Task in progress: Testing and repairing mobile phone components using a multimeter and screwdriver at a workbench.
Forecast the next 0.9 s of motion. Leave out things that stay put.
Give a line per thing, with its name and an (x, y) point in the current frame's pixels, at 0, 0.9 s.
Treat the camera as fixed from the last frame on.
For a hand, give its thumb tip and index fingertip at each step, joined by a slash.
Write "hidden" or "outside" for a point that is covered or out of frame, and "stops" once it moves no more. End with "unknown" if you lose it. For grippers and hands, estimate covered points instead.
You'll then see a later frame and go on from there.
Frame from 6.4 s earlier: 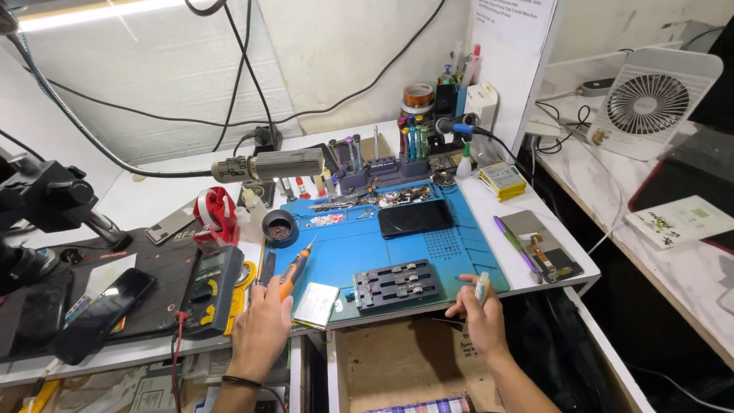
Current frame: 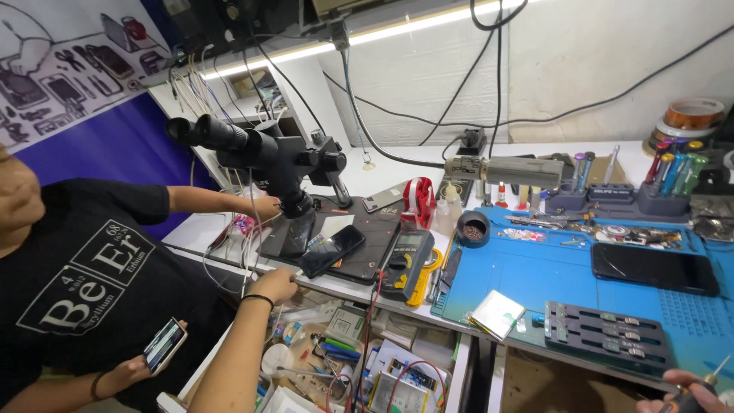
left hand: (294, 285)/(293, 283) (215, 263)/(182, 272)

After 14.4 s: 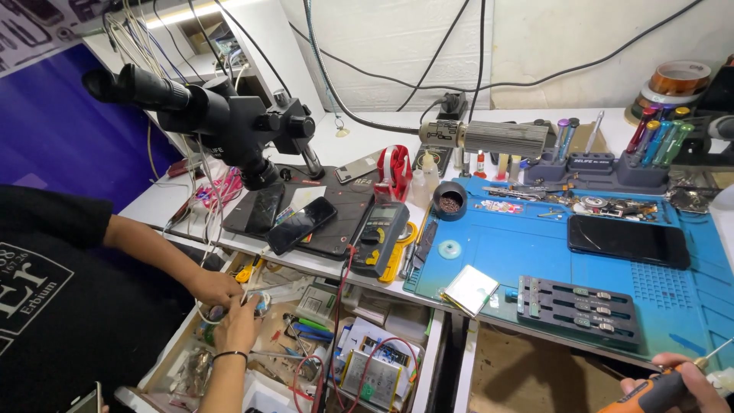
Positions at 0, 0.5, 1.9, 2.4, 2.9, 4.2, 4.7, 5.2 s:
orange and black pen-shaped electric tool: (656, 392) hidden (646, 379) (657, 386) (668, 393) (624, 397) (629, 399) (628, 402)
yellow flux syringe: (721, 382) hidden (698, 377) (707, 384) (717, 392) (696, 378) (701, 379) (702, 384)
red solder wire spool: hidden hidden hidden (366, 152) (306, 189) hidden (440, 267) (438, 268)
small round metal tin: (257, 303) hidden (265, 318) stops
left hand: (258, 320)/(259, 299) (262, 314)/(261, 311) (356, 273)/(358, 258) (349, 235)/(344, 217) (314, 224)/(316, 184) (443, 286)/(447, 272) (441, 280)/(446, 262) (444, 251)/(428, 251)

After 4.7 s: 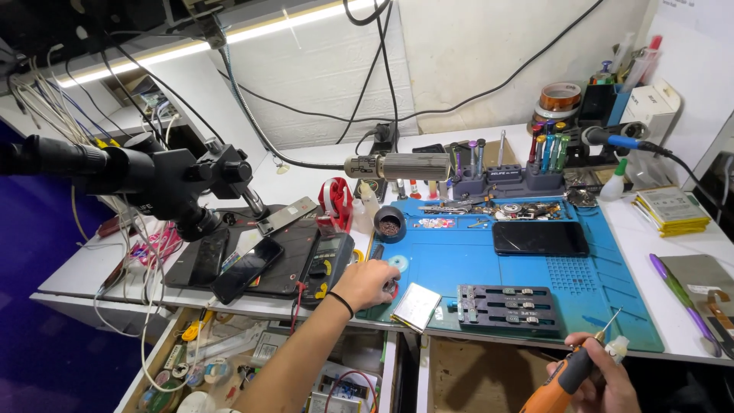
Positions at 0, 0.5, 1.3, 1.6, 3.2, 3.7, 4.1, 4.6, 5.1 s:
orange and black pen-shaped electric tool: (565, 380) (565, 383) (499, 368) (494, 354) hidden hidden hidden hidden hidden
yellow flux syringe: (616, 349) (617, 353) (592, 356) (575, 347) (583, 346) (577, 349) (571, 347) (562, 352) (555, 364)
left hand: (391, 299)/(394, 280) (386, 270)/(371, 272) (514, 392)/(519, 361) (513, 376)/(497, 331) outside unknown
right hand: (595, 335)/(573, 342) (595, 338)/(570, 344) (584, 354)/(559, 332) (563, 345)/(554, 332) (579, 339)/(562, 331) (571, 341)/(557, 336) (570, 339)/(550, 328) (546, 357)/(545, 349) (535, 365)/(531, 374)

